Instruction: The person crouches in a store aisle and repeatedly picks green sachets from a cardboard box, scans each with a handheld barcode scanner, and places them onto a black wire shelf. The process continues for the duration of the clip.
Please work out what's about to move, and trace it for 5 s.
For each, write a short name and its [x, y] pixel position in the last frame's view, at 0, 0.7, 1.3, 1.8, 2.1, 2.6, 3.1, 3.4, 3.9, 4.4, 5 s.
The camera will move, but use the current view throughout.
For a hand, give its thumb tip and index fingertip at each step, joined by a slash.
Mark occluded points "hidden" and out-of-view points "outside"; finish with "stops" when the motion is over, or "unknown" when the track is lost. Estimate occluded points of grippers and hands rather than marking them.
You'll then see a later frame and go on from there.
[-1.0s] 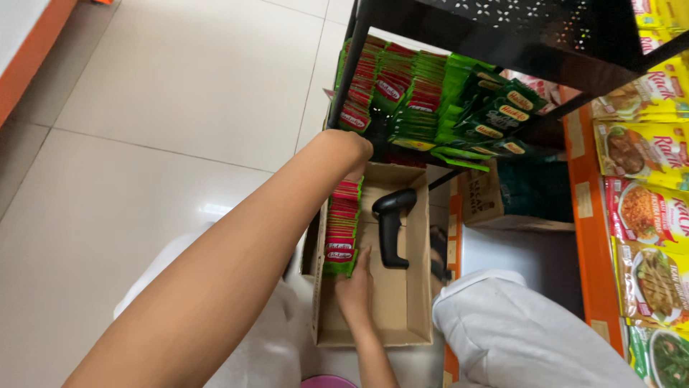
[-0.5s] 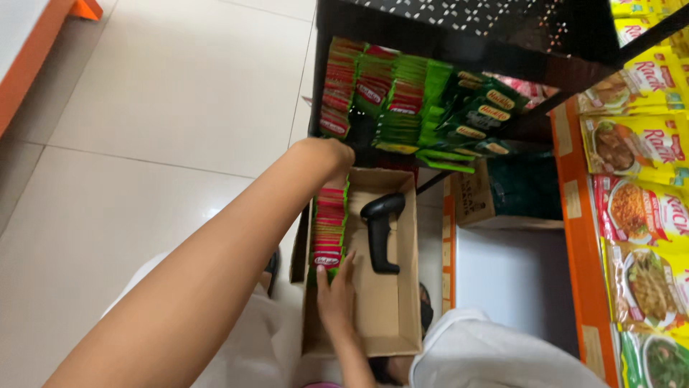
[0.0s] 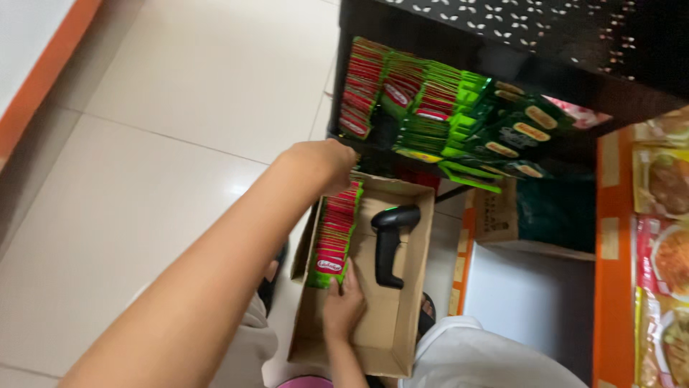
black handheld barcode scanner: [389, 239] [389, 239] [389, 239] [389, 239] [389, 239] [389, 239] [397, 243] [412, 322] [405, 324] [406, 316] [382, 234]
green and red Ladaku sachet: [395, 100] [395, 100] [400, 83] [426, 236] [420, 235] [380, 203] [375, 191] [374, 187] [381, 202] [374, 197] [355, 193]
left hand: [338, 182]/[339, 172] [355, 203]/[353, 193] [326, 193]/[330, 181] [431, 238]/[430, 211] [428, 222]/[415, 176] [369, 194]/[380, 187] [366, 175]/[370, 172] [363, 170]/[358, 177] [367, 195]/[366, 187] [358, 188]/[358, 185] [343, 188]/[349, 176]
right hand: [332, 282]/[350, 260] [393, 235]/[402, 208] [406, 120]/[411, 102] [458, 245]/[460, 237] [445, 242]/[465, 241] [408, 240]/[415, 228] [375, 275]/[401, 248] [371, 357]/[390, 312] [362, 354]/[387, 310] [369, 347]/[381, 310] [376, 256]/[394, 220]

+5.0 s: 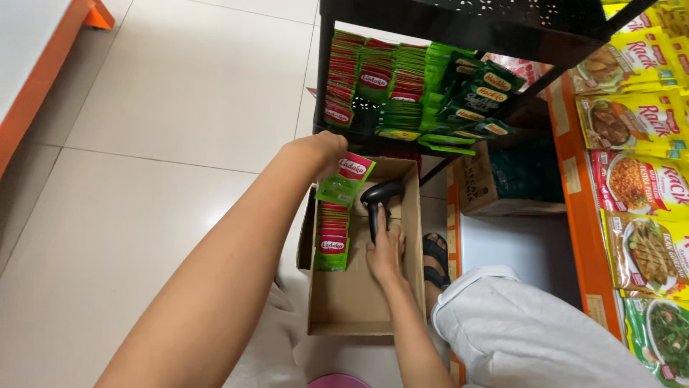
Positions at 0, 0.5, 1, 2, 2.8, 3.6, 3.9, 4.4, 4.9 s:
black handheld barcode scanner: [377, 205] [369, 223] stops
green and red Ladaku sachet: [346, 179] [368, 193] [338, 247] [333, 254] stops
left hand: [334, 175]/[337, 165] [348, 190]/[357, 177] [341, 184]/[344, 179] [341, 195]/[340, 184] stops
right hand: [372, 242]/[383, 205] [374, 213]/[374, 204] [352, 257]/[355, 251] [346, 265]/[349, 260] [344, 262]/[344, 260] [337, 255]/[342, 252] [338, 255]/[342, 242] [351, 257]/[344, 246] [349, 255]/[344, 243]

